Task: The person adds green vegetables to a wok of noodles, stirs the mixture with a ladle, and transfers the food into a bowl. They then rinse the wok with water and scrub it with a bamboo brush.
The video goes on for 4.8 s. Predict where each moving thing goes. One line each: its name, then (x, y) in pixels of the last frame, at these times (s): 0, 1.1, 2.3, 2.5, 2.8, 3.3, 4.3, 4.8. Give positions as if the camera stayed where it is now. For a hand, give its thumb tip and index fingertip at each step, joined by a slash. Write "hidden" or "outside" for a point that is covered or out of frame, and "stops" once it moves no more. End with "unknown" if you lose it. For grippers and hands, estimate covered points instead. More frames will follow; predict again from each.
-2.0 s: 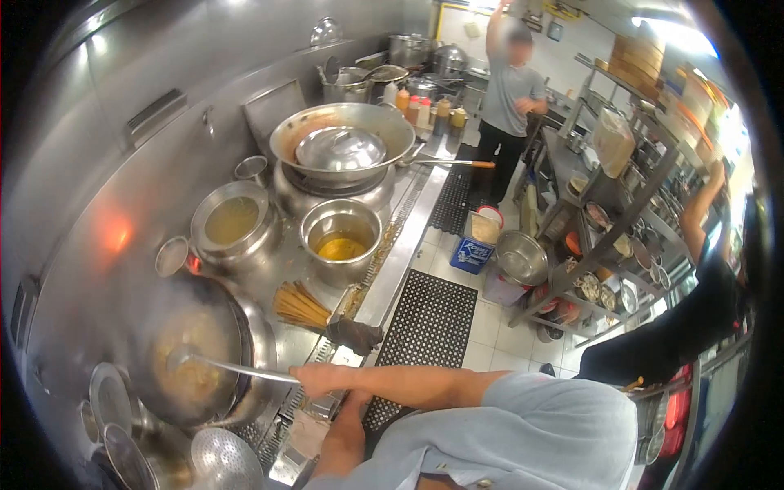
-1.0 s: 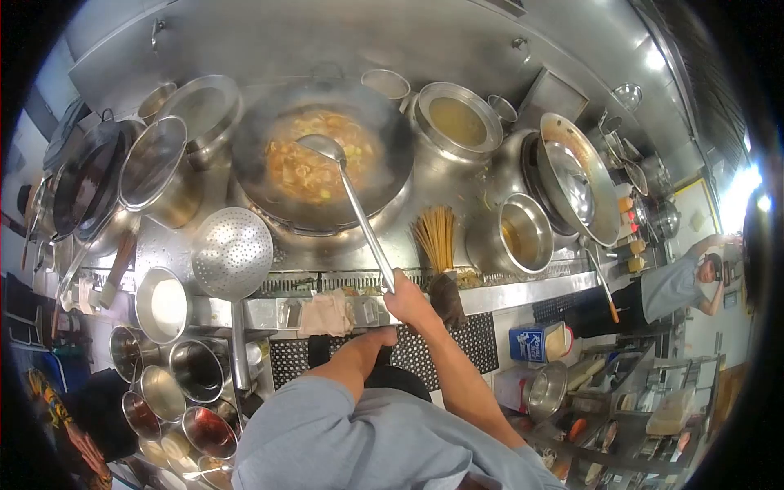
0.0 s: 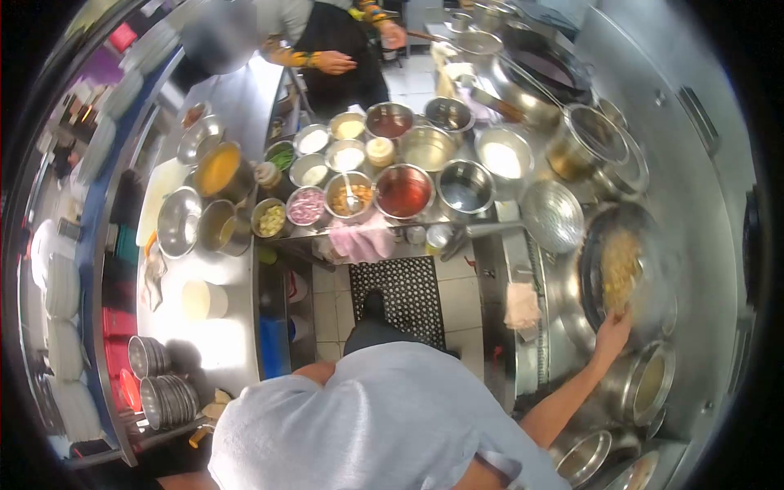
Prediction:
beige cloth: (217, 405) (217, 405) (224, 409) (202, 401) (163, 391) (204, 264) (526, 298) (570, 273)
handful of green vegetables: (282, 157) hidden (277, 159) (274, 156) (274, 138) (358, 96) (636, 282) (636, 282)
left hand: (341, 369)/(339, 369) (364, 393)/(370, 395) (222, 406)/(220, 403) (196, 414)/(195, 395) (168, 401)/(160, 382) (169, 273)/(195, 234) (529, 268)/(543, 286) (577, 241)/(583, 271)
right hand: (612, 305)/(620, 306) (275, 154)/(271, 157) (281, 159)/(278, 158) (278, 154)/(275, 152) (274, 138)/(273, 135) (350, 95)/(348, 96) (602, 351)/(621, 345) (614, 361)/(622, 360)

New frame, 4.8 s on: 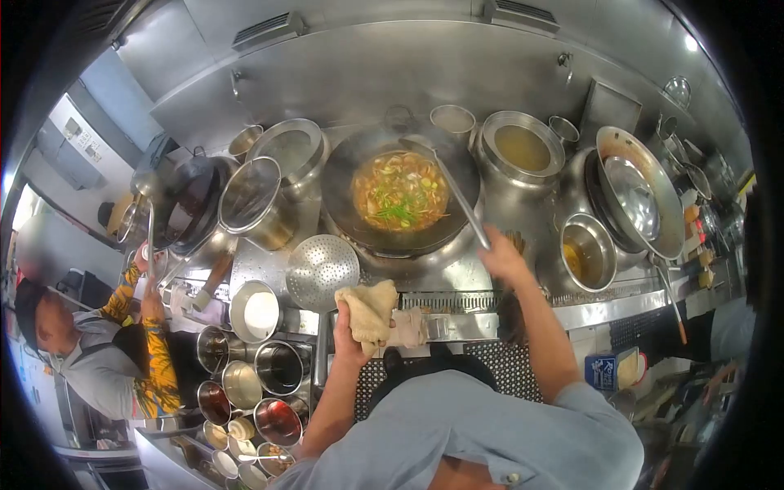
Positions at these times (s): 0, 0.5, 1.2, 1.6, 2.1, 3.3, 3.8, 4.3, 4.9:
long-handled steel ladle: (462, 200) (431, 194) (454, 192) (471, 191) (439, 248) (442, 222) (442, 177) (457, 233) (473, 256)
beige cloth: (369, 312) (358, 353) (367, 352) (364, 350) (368, 356) (352, 359) (349, 367) (375, 301) (395, 256)
stir-fried noodles: (399, 191) (399, 190) (398, 197) (397, 206) (384, 206) (387, 196) (393, 192) stops
left hand: (337, 300)/(371, 290) (329, 342)/(362, 332) (336, 341)/(371, 329) (340, 341)/(374, 329) (337, 345)/(374, 334) (320, 354)/(356, 339) (320, 363)/(348, 343) (339, 289)/(375, 284) (394, 246)/(397, 244)
right hand: (481, 252)/(484, 231) (441, 217)/(448, 211) (469, 228)/(474, 215) (492, 239)/(490, 224) (458, 284)/(445, 276) (481, 260)/(476, 247) (459, 207)/(456, 196) (519, 255)/(499, 236) (509, 299)/(500, 268)

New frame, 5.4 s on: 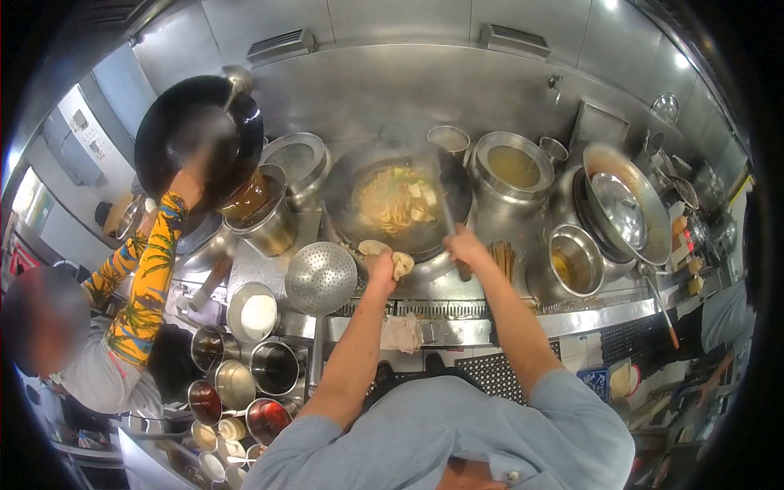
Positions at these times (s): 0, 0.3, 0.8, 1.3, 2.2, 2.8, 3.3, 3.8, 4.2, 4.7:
black wok: (398, 196) (397, 200) (397, 201) (397, 201) (397, 201) (397, 201) (398, 198) (386, 231) (369, 388) outside
long-handled steel ladle: (447, 213) (441, 210) (423, 226) (436, 228) (451, 205) (432, 215) (465, 187) (417, 270) (462, 365) (484, 475)
beige cloth: (390, 257) (388, 276) (376, 353) (377, 358) (451, 381) (390, 285) (391, 257) (391, 320) (463, 449) (539, 485)
stir-fried noodles: (397, 198) (390, 207) (374, 209) (395, 208) (397, 197) (415, 188) (403, 194) (370, 244) (378, 408) outside
left hand: (389, 247)/(388, 245) (382, 263)/(394, 266) (367, 345)/(380, 349) (374, 353)/(384, 352) (460, 369)/(462, 359) (362, 275)/(385, 272) (391, 246)/(396, 246) (389, 307)/(393, 302) (463, 446)/(447, 437) (538, 485)/(519, 488)
right hand: (447, 240)/(451, 231) (448, 237)/(447, 227) (453, 264)/(442, 241) (460, 264)/(455, 239) (470, 243)/(468, 231) (462, 232)/(454, 220) (482, 219)/(486, 210) (449, 292)/(440, 293) (512, 356)/(504, 362) (514, 440)/(509, 448)

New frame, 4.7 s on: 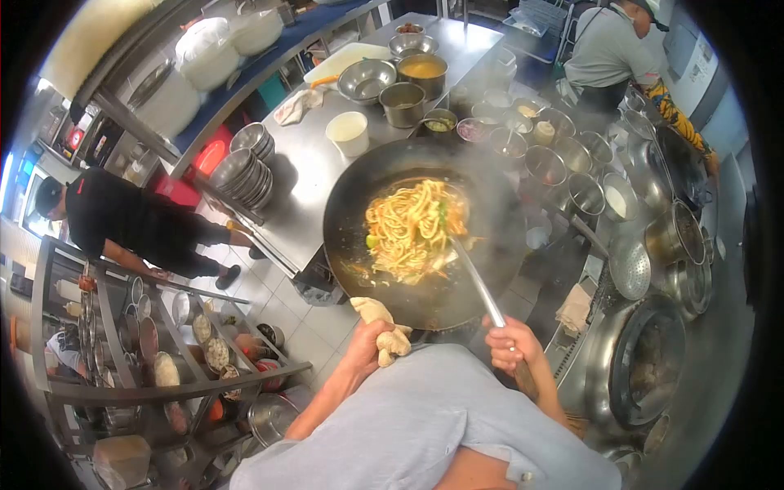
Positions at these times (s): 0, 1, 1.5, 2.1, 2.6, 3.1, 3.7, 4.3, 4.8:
black wok: (424, 233) (319, 262) (305, 278) (310, 280) (310, 281) (306, 279) (279, 263) (275, 255) (280, 248)
long-handled steel ladle: (479, 284) (389, 239) (369, 231) (380, 227) (375, 227) (340, 193) (330, 95) (342, 123) (340, 112)
beige cloth: (383, 331) (365, 342) (371, 326) (381, 312) (380, 313) (378, 305) (366, 236) (366, 222) (369, 216)
white paper bowl: (348, 132) (348, 132) (348, 132) (340, 138) (311, 175) stops
stir-fried noodles: (414, 229) (314, 263) (302, 272) (309, 266) (306, 268) (299, 262) (280, 223) (282, 206) (290, 196)
left hand: (391, 328)/(395, 313) (362, 335)/(367, 326) (365, 320)/(366, 315) (377, 306)/(376, 302) (378, 306)/(373, 305) (373, 299)/(368, 301) (360, 230)/(353, 241) (362, 217)/(354, 226) (364, 211)/(358, 218)
right hand: (494, 332)/(487, 324) (433, 250)/(426, 252) (408, 228)/(405, 233) (345, 145)/(344, 144) (378, 196)/(388, 206) (368, 185)/(368, 187) (355, 84)/(355, 88) (371, 108)/(365, 113) (371, 101)/(363, 104)

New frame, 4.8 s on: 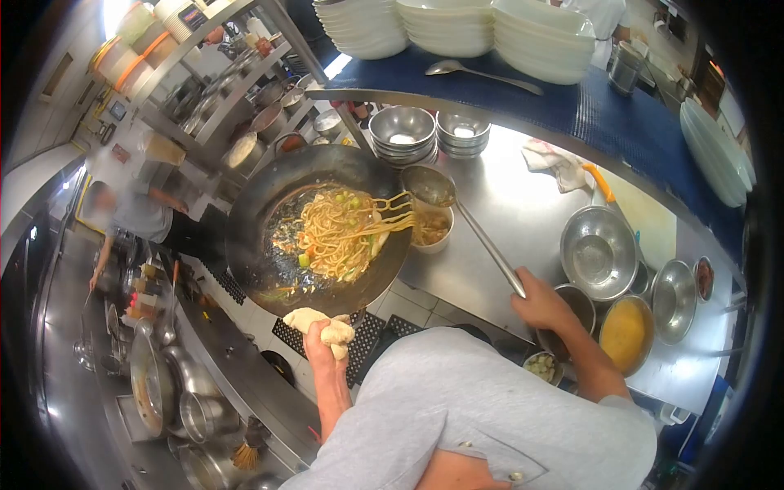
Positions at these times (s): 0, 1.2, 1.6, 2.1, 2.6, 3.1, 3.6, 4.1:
black wok: (318, 232) (311, 235) (308, 232) (306, 236) (280, 277) (255, 307) (255, 324) (276, 283)
long-handled steel ladle: (491, 250) (502, 208) (505, 202) (502, 209) (344, 233) (322, 282) (258, 349) (316, 318)
beige cloth: (323, 327) (320, 319) (315, 318) (311, 319) (293, 357) (264, 363) (269, 374) (277, 363)
stir-fried noodles: (339, 233) (332, 235) (328, 233) (328, 237) (299, 275) (265, 313) (237, 325) (277, 276)
left hand: (324, 322)/(326, 314) (319, 314)/(321, 305) (316, 311)/(318, 304) (309, 313)/(312, 307) (292, 354)/(292, 341) (262, 359)/(264, 350) (268, 368)/(269, 363) (273, 358)/(284, 351)
right hand: (515, 295)/(518, 279) (571, 215)/(556, 207) (583, 210)/(566, 201) (570, 237)/(558, 221) (381, 255)/(381, 248) (340, 303)/(348, 292) (283, 363)/(281, 364) (337, 351)/(335, 345)

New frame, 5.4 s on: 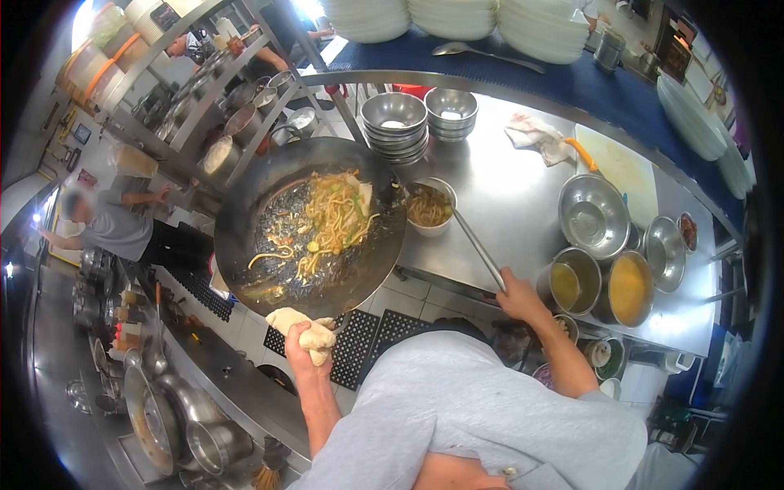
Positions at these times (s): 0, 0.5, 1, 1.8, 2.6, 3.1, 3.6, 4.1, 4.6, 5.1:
black wok: (311, 229) (265, 274) (261, 308) (255, 315) (276, 304) (279, 267) (267, 265) (272, 288) (272, 301) (253, 293)
long-handled steel ladle: (481, 250) (432, 245) (383, 251) (322, 310) (317, 324) (368, 266) (415, 237) (426, 237) (403, 237) (310, 299)
beige cloth: (305, 331) (278, 367) (283, 382) (284, 369) (291, 377) (284, 352) (275, 345) (281, 365) (287, 372) (279, 369)
stir-fried noodles: (331, 216) (284, 262) (272, 300) (262, 322) (268, 307) (289, 266) (278, 268) (281, 285) (278, 298) (265, 289)
left hand: (304, 324)/(308, 316) (274, 360)/(277, 351) (279, 376)/(284, 371) (282, 364)/(279, 356) (289, 373)/(289, 362) (282, 346)/(285, 341) (273, 340)/(275, 333) (276, 359)/(279, 353) (285, 368)/(289, 363) (279, 365)/(272, 352)
right hand: (501, 292)/(505, 278) (457, 281)/(460, 270) (409, 299)/(406, 290) (348, 332)/(350, 325) (349, 351)/(346, 348) (395, 305)/(389, 300) (432, 284)/(430, 274) (446, 278)/(449, 266) (422, 288)/(424, 278) (363, 317)/(353, 304)

